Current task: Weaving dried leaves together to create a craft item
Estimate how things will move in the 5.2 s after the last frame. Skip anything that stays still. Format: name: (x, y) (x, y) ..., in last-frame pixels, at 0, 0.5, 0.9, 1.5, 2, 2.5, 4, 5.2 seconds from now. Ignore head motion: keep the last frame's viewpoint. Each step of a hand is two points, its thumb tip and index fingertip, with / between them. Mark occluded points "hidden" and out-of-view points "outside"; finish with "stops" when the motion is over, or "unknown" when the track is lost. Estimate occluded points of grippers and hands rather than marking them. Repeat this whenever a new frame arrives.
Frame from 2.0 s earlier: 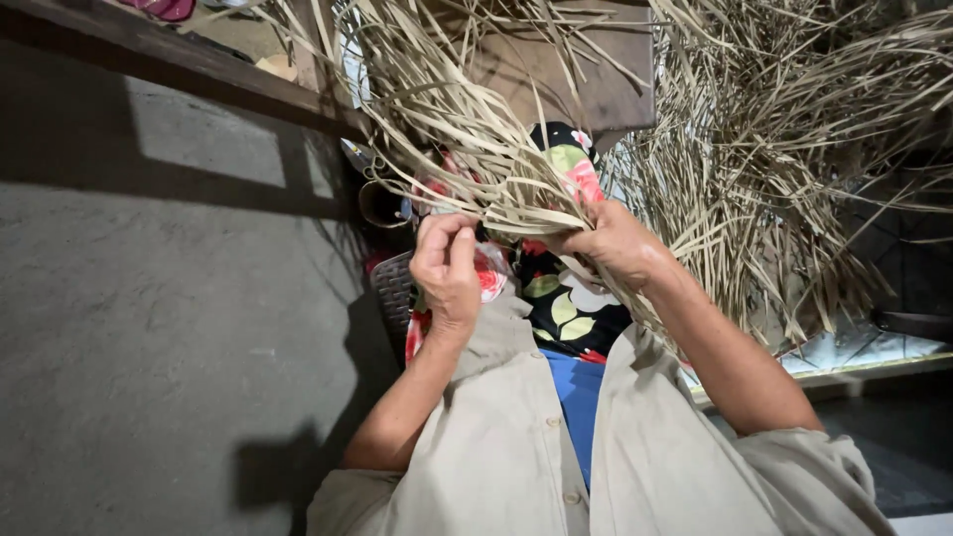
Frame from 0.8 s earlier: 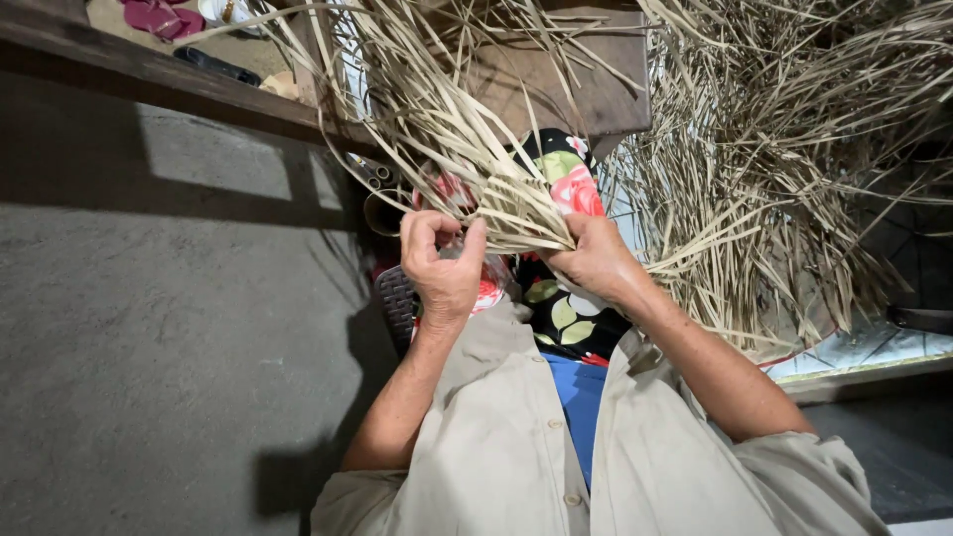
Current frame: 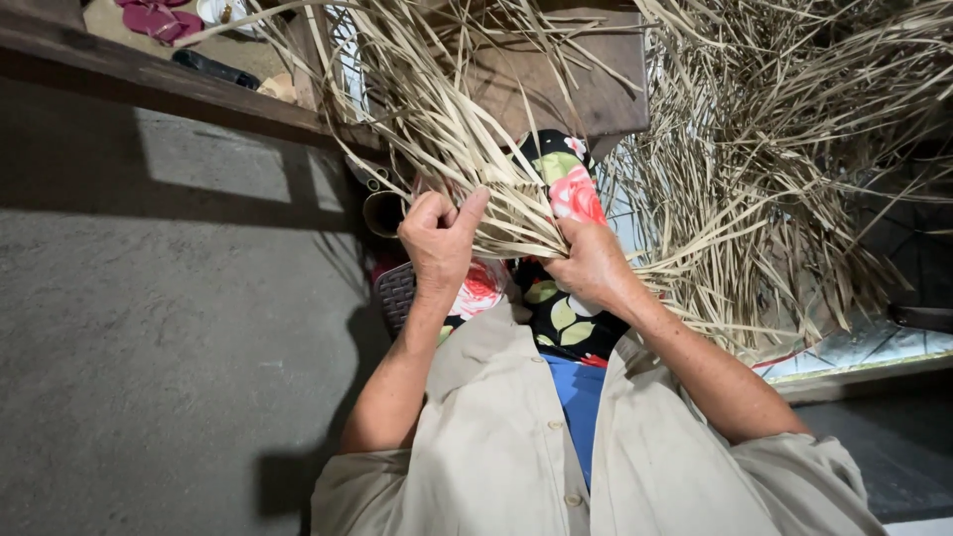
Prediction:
partly woven bundle of dried leaves: (506, 204) (499, 211) (498, 210) (496, 221) (505, 224) (507, 224) (504, 225) (496, 226)
left hand: (485, 195)/(452, 233) (471, 206)/(446, 204) (451, 223)/(450, 229) (451, 229)/(447, 228) (469, 219)/(455, 229) (487, 212)/(454, 231) (490, 230)/(474, 210) (471, 230)/(477, 228)
right hand: (539, 260)/(543, 242) (542, 266)/(549, 246) (565, 224)/(542, 195) (561, 224)/(540, 201) (557, 228)/(539, 199) (549, 228)/(539, 201) (547, 223)/(534, 202) (550, 276)/(532, 205)

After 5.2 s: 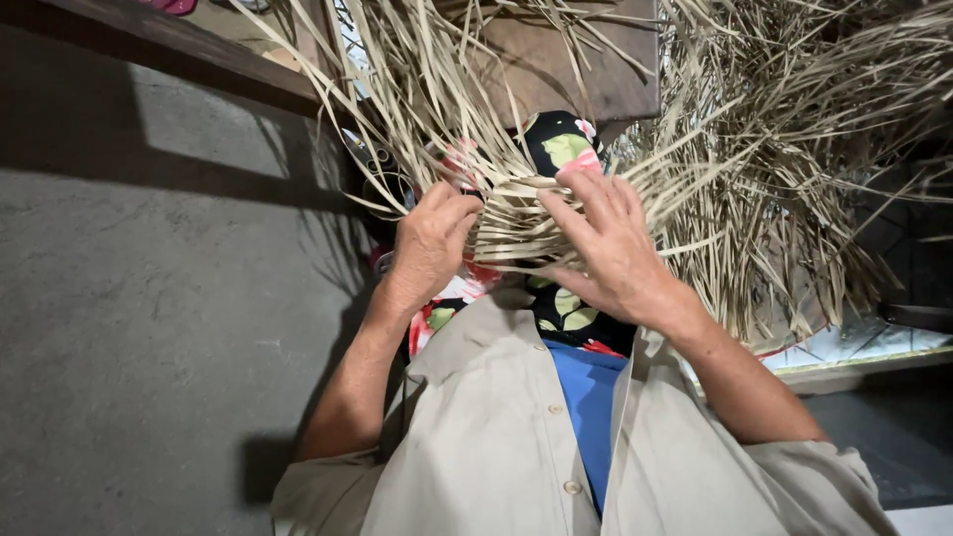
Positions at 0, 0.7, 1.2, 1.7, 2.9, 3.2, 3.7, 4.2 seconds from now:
right hand: (555, 264)/(542, 191) (519, 233)/(521, 228) (509, 223)/(522, 233) (502, 241)/(493, 232) (489, 218)/(477, 203) (483, 214)/(481, 205) (485, 232)/(493, 220) (437, 291)/(434, 283)

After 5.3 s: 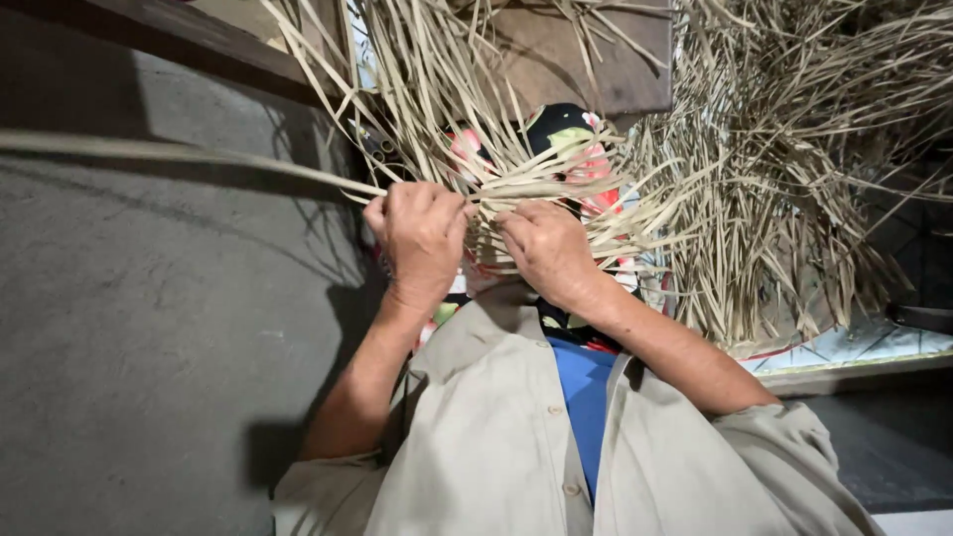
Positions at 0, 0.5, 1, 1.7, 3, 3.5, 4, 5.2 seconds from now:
partly woven bundle of dried leaves: (488, 205) (476, 216) (475, 222) (487, 215) (482, 207) (488, 213) (483, 216) (471, 223)
left hand: (476, 207)/(464, 205) (468, 213)/(464, 219) (461, 208)/(463, 209) (477, 218)/(477, 211) (474, 213)/(468, 208) (361, 138)/(363, 138) (470, 218)/(468, 207) (324, 236)/(285, 184)
right hand: (495, 227)/(503, 228) (462, 221)/(456, 209) (465, 196)/(460, 193) (504, 217)/(507, 217) (490, 251)/(492, 215) (486, 243)/(503, 250) (484, 219)/(477, 207) (474, 217)/(466, 215)

